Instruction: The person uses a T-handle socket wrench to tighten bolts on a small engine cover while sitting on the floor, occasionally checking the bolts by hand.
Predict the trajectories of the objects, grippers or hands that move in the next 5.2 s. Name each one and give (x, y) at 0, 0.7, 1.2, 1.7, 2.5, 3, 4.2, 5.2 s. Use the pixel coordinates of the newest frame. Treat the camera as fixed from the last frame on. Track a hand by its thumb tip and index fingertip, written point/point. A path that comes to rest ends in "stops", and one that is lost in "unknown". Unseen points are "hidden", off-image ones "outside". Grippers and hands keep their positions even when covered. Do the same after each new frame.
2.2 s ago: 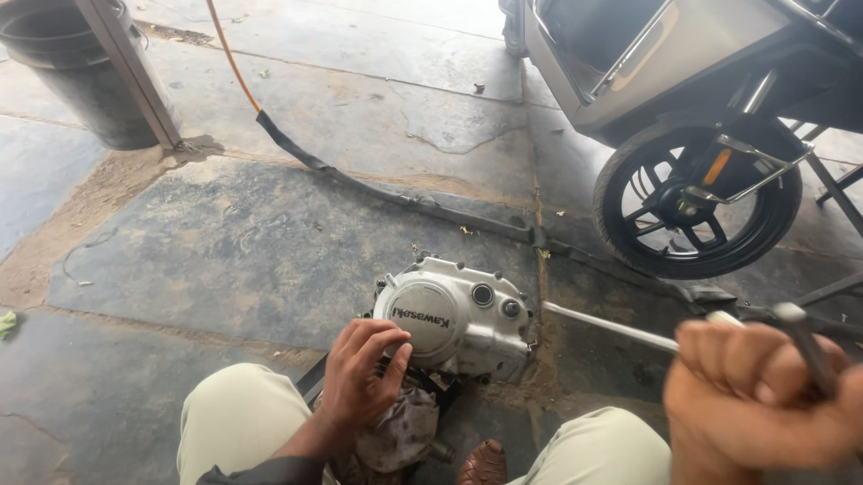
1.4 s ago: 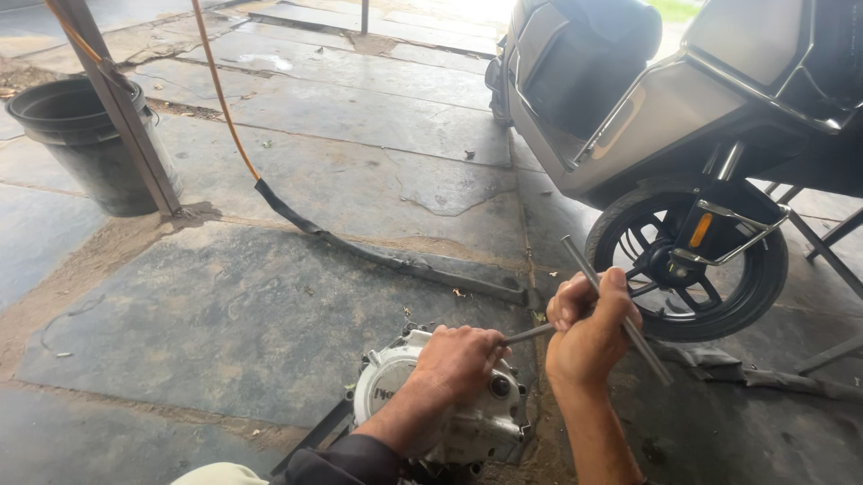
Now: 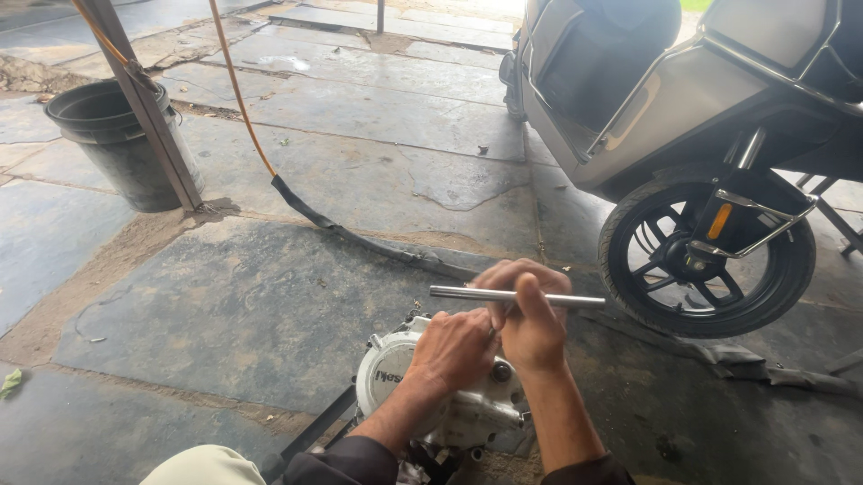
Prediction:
metal T-handle socket wrench: (510, 298) (533, 291) (542, 300) (528, 301) (518, 287) (521, 286) (521, 292) (527, 321)
left hand: (497, 329)/(484, 339) (507, 326)/(497, 317) (504, 327)/(502, 324) (510, 326)/(505, 324) (510, 320)/(509, 320) (507, 324)/(513, 311) (513, 330)/(505, 320) (513, 348)/(515, 350)
right hand: (529, 280)/(490, 294) (527, 285)/(534, 257) (552, 311)/(509, 273) (544, 261)/(514, 274) (514, 303)/(508, 288) (523, 303)/(518, 284) (509, 306)/(513, 295) (535, 319)/(542, 315)

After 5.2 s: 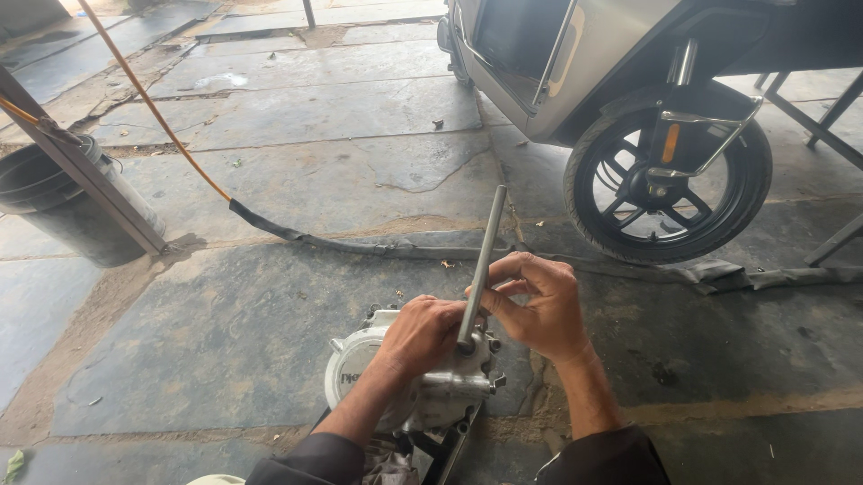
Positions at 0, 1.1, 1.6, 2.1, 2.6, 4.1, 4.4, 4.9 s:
metal T-handle socket wrench: (476, 291) (534, 312) (508, 281) (490, 288) (498, 311) (497, 292) (495, 305) (489, 304)
left hand: (475, 319)/(478, 321) (490, 325)/(488, 317) (490, 325)/(483, 330) (482, 320)/(477, 328) (477, 332)/(476, 334) (497, 326)/(507, 317) (506, 325)/(491, 307) (501, 325)/(494, 317)
right hand: (474, 288)/(480, 282) (535, 264)/(534, 217) (552, 286)/(498, 278) (509, 267)/(478, 287) (512, 240)/(476, 285) (487, 308)/(482, 287) (473, 325)/(475, 308) (476, 324)/(482, 299)

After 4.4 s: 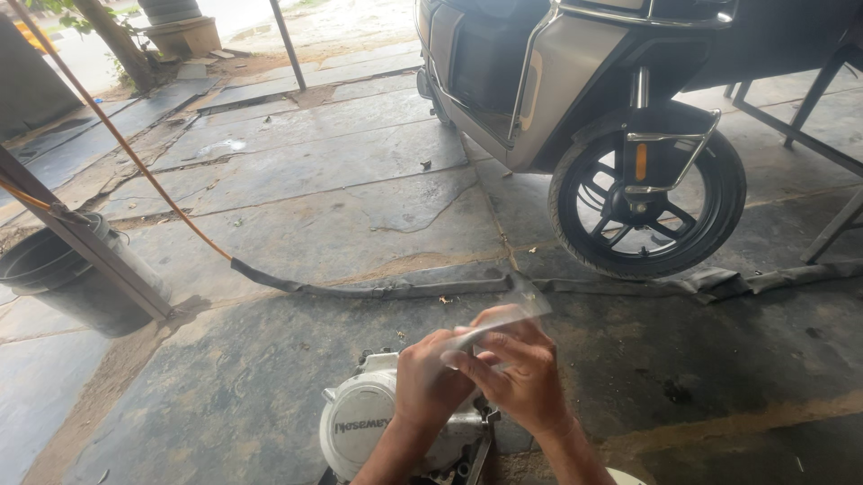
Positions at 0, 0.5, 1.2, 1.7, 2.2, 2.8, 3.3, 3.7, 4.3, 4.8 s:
metal T-handle socket wrench: (475, 335) (470, 335) (479, 340) (472, 307) (448, 326) (399, 340) (387, 332) (396, 379) (415, 348) (410, 348)
left hand: (490, 353)/(475, 337) (485, 354)/(478, 347) (480, 357)/(471, 349) (427, 390)/(417, 350) (391, 356)/(397, 328) (393, 355)/(397, 360) (398, 356)/(406, 349) (394, 360)/(397, 362) (421, 353)/(406, 354) (413, 345)/(409, 347)
right hand: (451, 357)/(453, 341) (456, 355)/(460, 331) (453, 351)/(461, 326) (471, 321)/(467, 308) (429, 339)/(428, 327) (380, 349)/(386, 336) (432, 286)/(362, 312) (366, 317)/(375, 380) (409, 343)/(394, 341) (384, 363)/(383, 353)

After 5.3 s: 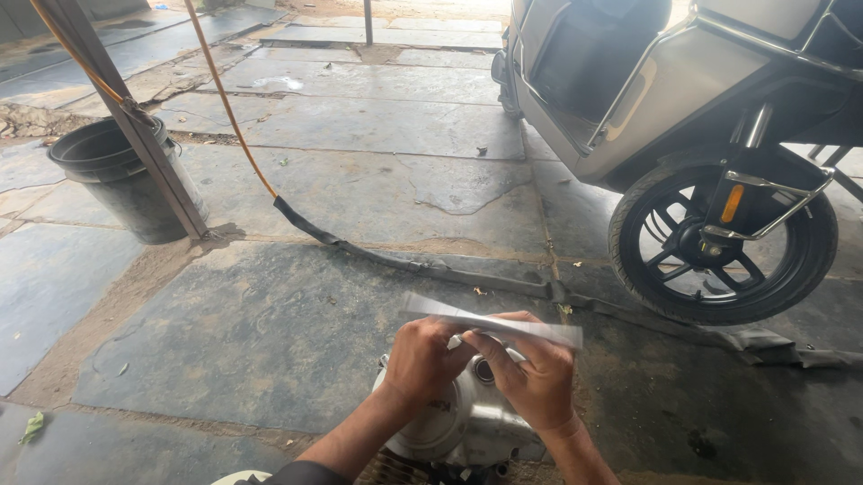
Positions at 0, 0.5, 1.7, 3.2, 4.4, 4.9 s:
metal T-handle socket wrench: (479, 327) (492, 330) (493, 335) (438, 308) (421, 336) (415, 309)
left hand: (476, 337)/(477, 320) (479, 337)/(471, 317) (471, 340)/(473, 327) (418, 336)/(418, 328) (430, 337)/(432, 334) (422, 323)/(415, 311)
right hand: (473, 338)/(477, 327) (466, 336)/(473, 316) (464, 341)/(467, 314) (423, 319)/(427, 305) (447, 278)/(388, 325) (415, 313)/(407, 295)

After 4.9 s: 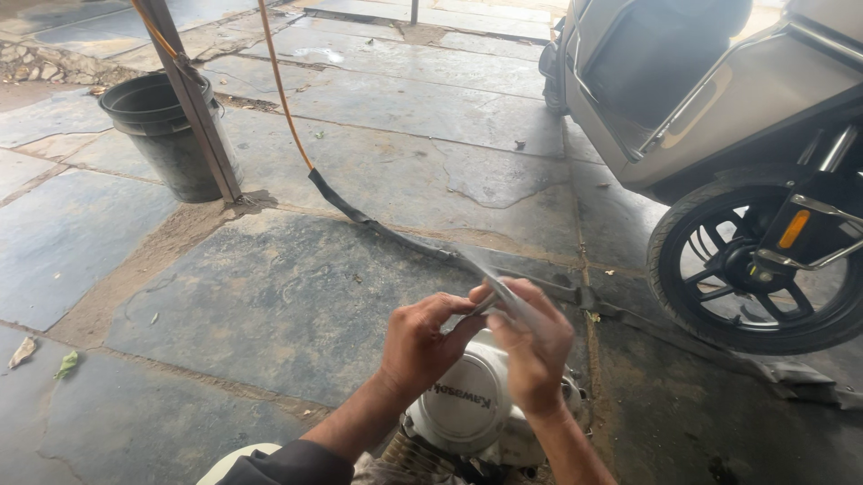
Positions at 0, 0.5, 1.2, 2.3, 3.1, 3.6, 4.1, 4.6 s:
metal T-handle socket wrench: (485, 302) (489, 295) (495, 299) (486, 304) (482, 304) (482, 297) (449, 335) (461, 326)
left hand: (486, 316)/(478, 303) (482, 323)/(488, 291) (476, 318)/(485, 297) (484, 319)/(480, 302) (485, 312)/(472, 302) (486, 318)/(477, 302) (392, 339)/(410, 324) (403, 365)/(420, 357)
right hand: (496, 308)/(484, 286) (476, 312)/(482, 282) (475, 315)/(486, 277) (477, 316)/(474, 293) (470, 320)/(481, 298) (469, 305)/(467, 297) (449, 323)/(454, 321) (415, 335)/(427, 323)

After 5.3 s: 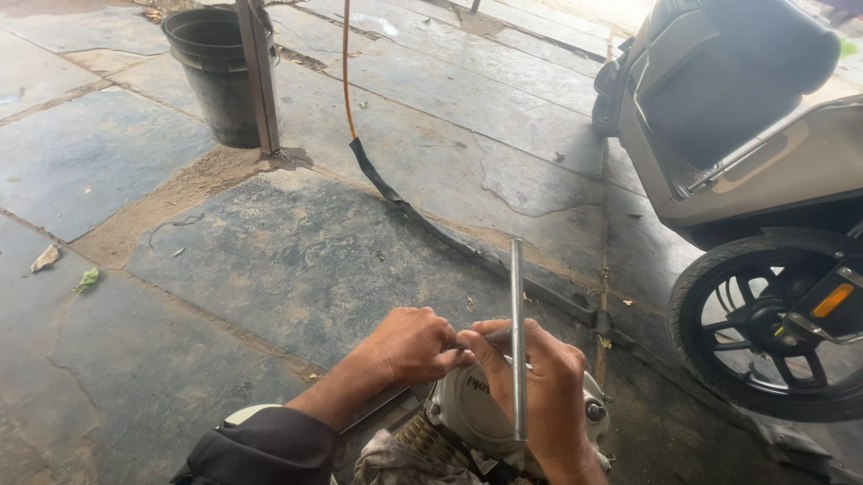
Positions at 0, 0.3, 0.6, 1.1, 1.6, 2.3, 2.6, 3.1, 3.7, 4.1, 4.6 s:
metal T-handle socket wrench: (502, 335) (489, 336) (484, 326) (446, 374) (488, 342) (458, 326) (456, 320) (474, 310) (487, 318) (498, 309) (484, 317)
left hand: (472, 358)/(448, 361) (477, 355)/(448, 365) (476, 355)/(453, 366) (471, 376)/(443, 382) (483, 350)/(474, 366) (472, 356)/(470, 342) (467, 343)/(462, 348) (468, 346)/(475, 340) (475, 346)/(485, 339) (490, 357)/(499, 330) (481, 353)/(484, 331)
right hand: (469, 338)/(480, 333) (460, 339)/(512, 282) (507, 350)/(515, 287) (495, 349)/(443, 362) (513, 309)/(474, 334) (460, 335)/(467, 317) (456, 343)/(463, 299) (478, 329)/(476, 294) (488, 332)/(487, 300) (488, 328)/(490, 305) (479, 335)/(485, 313)

